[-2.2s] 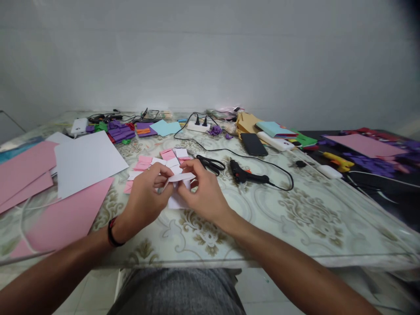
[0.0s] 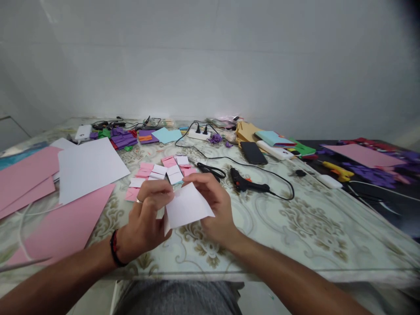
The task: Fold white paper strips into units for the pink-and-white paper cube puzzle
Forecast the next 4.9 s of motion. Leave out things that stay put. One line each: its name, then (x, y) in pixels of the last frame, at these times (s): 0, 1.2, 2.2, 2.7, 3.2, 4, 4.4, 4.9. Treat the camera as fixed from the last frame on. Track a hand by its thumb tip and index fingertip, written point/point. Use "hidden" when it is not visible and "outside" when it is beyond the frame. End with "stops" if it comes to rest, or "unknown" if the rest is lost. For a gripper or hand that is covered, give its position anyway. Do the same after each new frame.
white paper piece: (188, 207) (176, 213) (181, 193) (185, 196) (181, 194) (183, 187) (182, 189) (181, 183)
left hand: (168, 203)/(175, 200) (169, 202)/(170, 187) (171, 190)/(176, 182) (184, 199)/(179, 184) (183, 195)/(182, 184) (179, 181)/(175, 184) (175, 178)/(173, 181) (173, 176)/(168, 183)
right hand: (182, 199)/(183, 183) (182, 207)/(184, 196) (183, 193)/(182, 198) (188, 198)/(182, 191) (205, 179)/(187, 184) (188, 182)/(192, 175) (189, 179)/(193, 181) (188, 190)/(188, 170)

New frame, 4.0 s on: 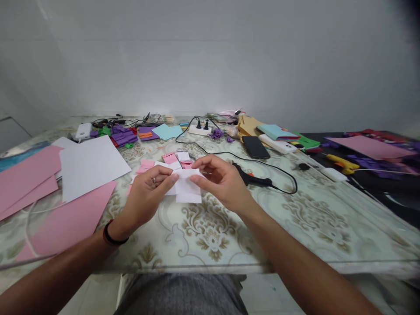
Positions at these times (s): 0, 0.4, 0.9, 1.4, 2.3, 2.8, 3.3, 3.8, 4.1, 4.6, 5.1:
white paper piece: (184, 182) (183, 184) (182, 178) (198, 187) (198, 191) (182, 183) (185, 182) (180, 192) (178, 199) (178, 199) (174, 204)
left hand: (180, 176)/(176, 180) (176, 174)/(174, 176) (173, 172)/(169, 178) (185, 187)/(179, 190) (183, 185)/(177, 190) (176, 176)/(174, 173) (185, 181)/(180, 179) (177, 181)/(173, 191) (175, 186)/(169, 198) (179, 189)/(174, 196) (179, 190)/(176, 198)
right hand: (189, 177)/(193, 170) (190, 174)/(194, 177) (189, 185)/(189, 166) (193, 181)/(191, 173) (191, 186)/(189, 179) (183, 181)/(187, 183) (188, 182)/(193, 183) (180, 181)/(184, 186) (180, 188)/(186, 195) (182, 186)/(186, 189) (183, 192)/(187, 195)

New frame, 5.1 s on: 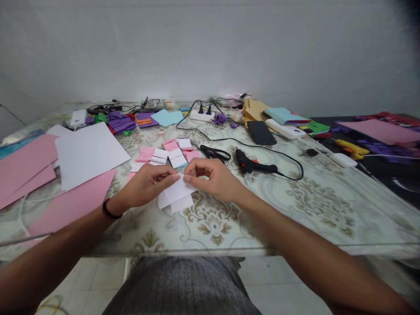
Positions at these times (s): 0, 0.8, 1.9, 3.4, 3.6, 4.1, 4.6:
white paper piece: (175, 192) (178, 196) (177, 186) (180, 179) (181, 176) (182, 186) (184, 196)
left hand: (180, 177)/(177, 186) (180, 179)/(179, 187) (182, 179)/(180, 167) (177, 170)/(178, 166) (178, 173)/(176, 165) (178, 173)/(177, 176) (179, 183)/(178, 188)
right hand: (184, 179)/(188, 182) (183, 177)/(185, 178) (184, 173)/(189, 175) (189, 171)/(182, 172) (188, 172)/(183, 164) (185, 174)/(184, 177) (180, 181)/(183, 186)

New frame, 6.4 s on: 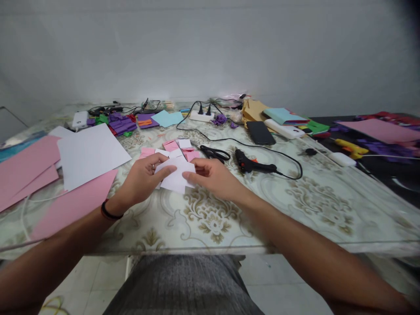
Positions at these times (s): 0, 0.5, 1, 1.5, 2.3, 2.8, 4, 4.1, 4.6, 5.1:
white paper piece: (176, 173) (178, 176) (182, 183) (183, 186) (181, 186) (179, 196) (169, 164) (173, 167) (179, 166) (180, 167)
left hand: (176, 166)/(171, 169) (181, 174)/(176, 177) (180, 173)/(180, 172) (175, 174)/(175, 176) (178, 171)/(174, 180) (175, 178)/(174, 185) (167, 159)/(160, 153) (170, 163)/(168, 162) (177, 175)/(175, 169) (180, 182)/(182, 170)
right hand: (182, 175)/(190, 178) (181, 176)/(181, 175) (186, 173)/(182, 168) (194, 172)/(185, 178) (183, 173)/(181, 175) (187, 183)/(185, 184) (184, 181)/(169, 175) (183, 184)/(168, 180) (180, 181)/(178, 183) (180, 177)/(183, 178)

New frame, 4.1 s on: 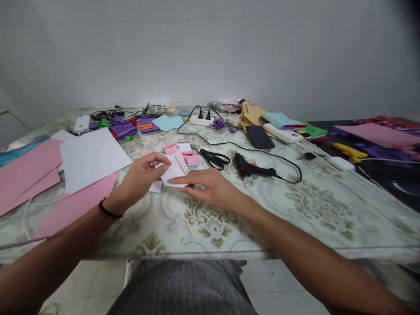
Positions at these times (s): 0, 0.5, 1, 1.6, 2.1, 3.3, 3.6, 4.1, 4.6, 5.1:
white paper piece: (174, 171) (179, 170) (180, 171) (179, 169) (178, 177) (179, 177) (182, 182) (184, 181) (182, 185) (185, 185)
left hand: (171, 167)/(168, 166) (177, 179)/(176, 173) (180, 186)/(183, 174) (180, 183)/(174, 175) (180, 178)/(173, 159) (175, 174)/(174, 180) (179, 180)/(180, 182) (173, 179)/(174, 183) (177, 182)/(179, 183) (174, 183)/(177, 185)
right hand: (183, 188)/(169, 183) (181, 185)/(178, 187) (181, 181)/(184, 182) (178, 176)/(189, 180) (180, 185)/(190, 190) (185, 177)/(187, 181) (184, 181)/(185, 184) (196, 180)/(199, 181) (188, 182)/(188, 184) (196, 180)/(196, 181)

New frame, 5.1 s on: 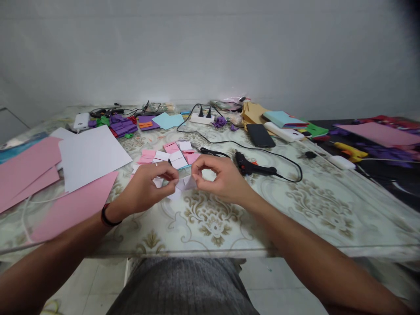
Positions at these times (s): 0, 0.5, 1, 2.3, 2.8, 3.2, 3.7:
white paper piece: (186, 184) (180, 181) (177, 171) (180, 174) stops
left hand: (174, 181)/(178, 183) (178, 176)/(173, 167) (167, 165)/(169, 161) (175, 168)/(174, 173) (180, 177)/(177, 167) (180, 175)/(175, 171) (182, 174)/(167, 176)
right hand: (197, 178)/(197, 180) (188, 174)/(187, 161) (187, 185)/(183, 170) (187, 169)/(185, 167) (190, 167)/(188, 166) (185, 174)/(186, 169) (185, 172)/(193, 175)

